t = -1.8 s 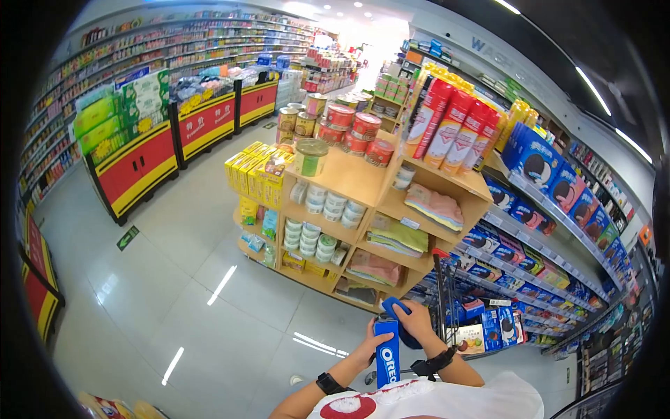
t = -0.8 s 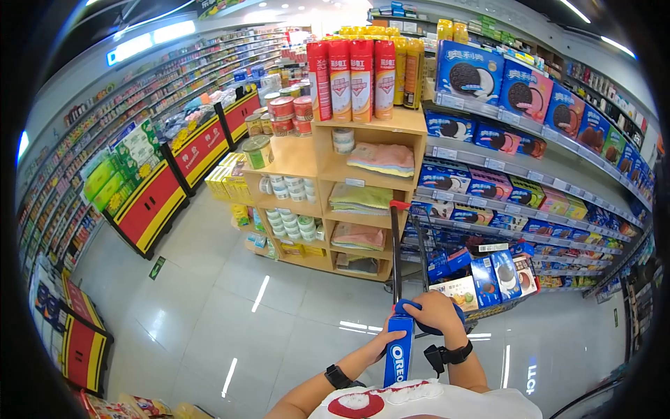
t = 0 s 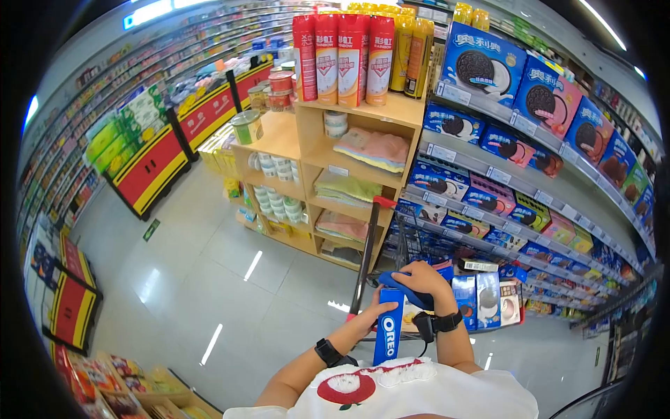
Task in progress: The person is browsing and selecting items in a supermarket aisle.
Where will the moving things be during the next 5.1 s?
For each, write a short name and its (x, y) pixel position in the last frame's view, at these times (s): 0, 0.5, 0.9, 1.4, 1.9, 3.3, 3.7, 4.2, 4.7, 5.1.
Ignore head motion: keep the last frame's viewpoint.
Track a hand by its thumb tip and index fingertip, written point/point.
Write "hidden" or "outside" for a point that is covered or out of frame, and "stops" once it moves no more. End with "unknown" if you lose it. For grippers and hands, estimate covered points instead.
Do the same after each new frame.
blue Oreo box: (388, 326) (445, 333) (466, 344) (457, 353) (452, 347) outside outside outside outside outside
dark blue cloth: (406, 290) (465, 300) (479, 307) (467, 317) (464, 318) (385, 418) outside outside outside outside
left hand: (397, 305)/(389, 290) (451, 314)/(439, 304) (474, 325)/(467, 317) (601, 363)/(589, 324) unknown
right hand: (396, 277)/(400, 277) (455, 295)/(453, 291) (474, 301)/(465, 296) (460, 305)/(449, 307) (455, 305)/(444, 307) outside/(385, 397) outside/(394, 404) outside outside/(437, 416) outside/(430, 417)

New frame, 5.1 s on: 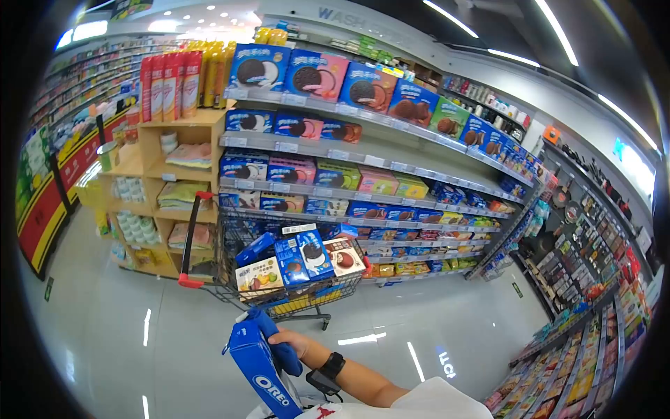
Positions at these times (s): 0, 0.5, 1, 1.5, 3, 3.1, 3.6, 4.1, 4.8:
blue Oreo box: (262, 372) (273, 372) (274, 384) (248, 393) (269, 404) (268, 404) (260, 408) (236, 418) outside
dark blue cloth: (277, 343) (298, 353) (298, 358) (262, 365) (287, 385) (285, 382) (285, 399) (271, 407) outside
left hand: (267, 369)/(251, 331) (340, 375)/(325, 336) (289, 411)/(252, 342) outside/(153, 358) (275, 412)/(244, 365) (273, 409)/(244, 367) (258, 411)/(236, 378) outside/(204, 393) outside
right hand: (270, 340)/(253, 332) (289, 346)/(272, 342) (289, 348)/(273, 349) (251, 364)/(233, 355) (279, 357)/(266, 361) (282, 355)/(269, 358) (267, 375)/(259, 384) (237, 390)/(241, 392) outside/(165, 409)

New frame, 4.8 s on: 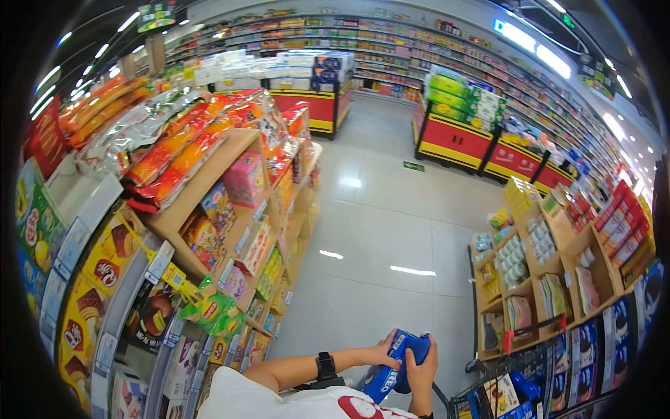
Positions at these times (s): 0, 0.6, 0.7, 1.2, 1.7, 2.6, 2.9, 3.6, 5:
blue Oreo box: (389, 368) (437, 367) (460, 366) (467, 358) (432, 286) (415, 216) (429, 201) (449, 221) (494, 411)
dark blue cloth: (414, 361) (465, 343) (482, 331) (471, 327) (431, 264) (417, 198) (429, 186) (465, 228) outside
left hand: (397, 367)/(392, 331) (452, 357)/(431, 332) (472, 354)/(447, 344) (484, 342)/(469, 331) (487, 283)/(533, 282) (396, 180)/(392, 188) (428, 185)/(417, 197) (445, 207)/(447, 220) (514, 406)/(510, 402)
right hand: (411, 351)/(430, 337) (459, 336)/(467, 322) (474, 332)/(475, 322) (470, 327)/(464, 327) (428, 262)/(425, 265) (412, 193)/(409, 196) (424, 181)/(422, 184) (454, 206)/(453, 202) (523, 410)/(523, 411)

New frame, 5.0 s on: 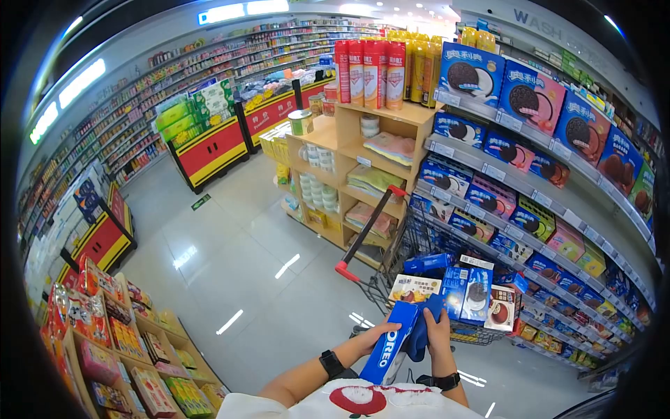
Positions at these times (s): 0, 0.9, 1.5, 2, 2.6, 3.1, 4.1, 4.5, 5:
blue Oreo box: (389, 344) (355, 312) (299, 291) (302, 299) (307, 319) (394, 329) (485, 356) (481, 339) (479, 355)
dark blue cloth: (423, 327) (385, 292) (316, 264) (322, 285) (322, 341) (416, 356) (475, 404) (489, 391) (493, 396)
left hand: (400, 326)/(402, 317) (357, 294)/(357, 278) (289, 266)/(301, 259) (289, 275)/(302, 267) (304, 296)/(314, 276) (399, 322)/(382, 281) (463, 378)/(481, 349) (476, 357)/(479, 326) (466, 379)/(478, 339)
right hand: (424, 310)/(429, 306) (384, 277)/(382, 274) (314, 244)/(316, 243) (325, 268)/(322, 268) (324, 319)/(318, 324) (430, 348)/(413, 338) (501, 395)/(498, 378) (500, 381)/(505, 371) (507, 390)/(508, 380)

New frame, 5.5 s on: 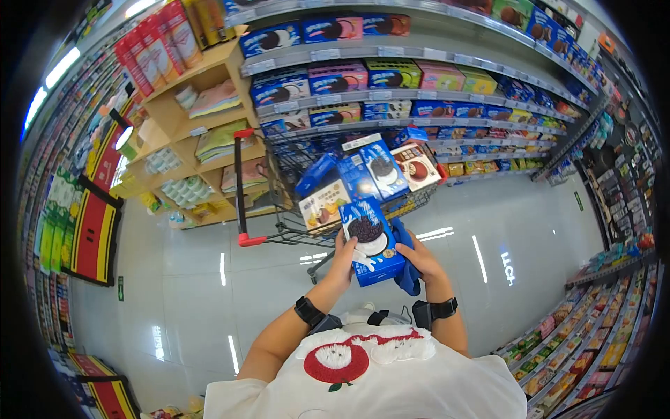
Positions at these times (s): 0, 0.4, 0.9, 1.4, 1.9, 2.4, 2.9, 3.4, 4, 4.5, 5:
blue Oreo box: (371, 241) (322, 245) (321, 210) (304, 168) (303, 175) stops
dark blue cloth: (406, 262) (348, 260) (340, 223) (322, 165) (317, 172) (319, 205) (339, 219) (359, 224) (408, 47) (378, 35) (377, 39)
left hand: (354, 237)/(349, 227) (308, 246)/(307, 240) (303, 218)/(301, 211) (294, 173)/(296, 173) (297, 184)/(296, 184) (296, 196)/(296, 196) (320, 215)/(314, 209) (335, 240)/(331, 233) (340, 54)/(340, 49) (309, 29)/(298, 25) (316, 30)/(307, 32)
right hand: (395, 245)/(394, 229) (332, 245)/(339, 231) (323, 210)/(335, 195) (310, 158)/(316, 154) (307, 170)/(312, 165) (311, 208)/(307, 189) (329, 216)/(329, 197) (354, 227)/(337, 216) (404, 48)/(404, 37) (371, 32)/(370, 26) (371, 35)/(364, 31)

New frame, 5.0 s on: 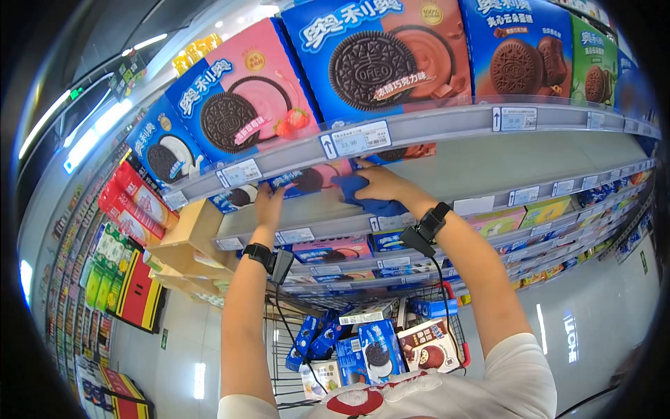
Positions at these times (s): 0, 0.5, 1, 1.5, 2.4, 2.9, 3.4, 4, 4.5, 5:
dark blue cloth: (368, 196) (370, 185) (370, 184) (373, 183) (367, 266) outside outside outside outside outside
pink and blue strawberry Oreo box: (309, 180) (310, 184) (314, 184) (316, 182) (292, 260) (258, 399) outside outside outside outside
left hand: (280, 187)/(272, 188) (275, 188)/(270, 191) (299, 193)/(281, 177) (308, 197)/(279, 180) (279, 306)/(237, 293) (258, 413)/(235, 399) outside/(208, 417) outside/(246, 408) outside/(253, 404) outside/(247, 407)
right hand: (356, 196)/(349, 181) (360, 182)/(360, 169) (361, 180)/(357, 163) (362, 177)/(364, 165) (354, 249)/(352, 228) outside outside/(241, 418) outside outside/(247, 411) outside

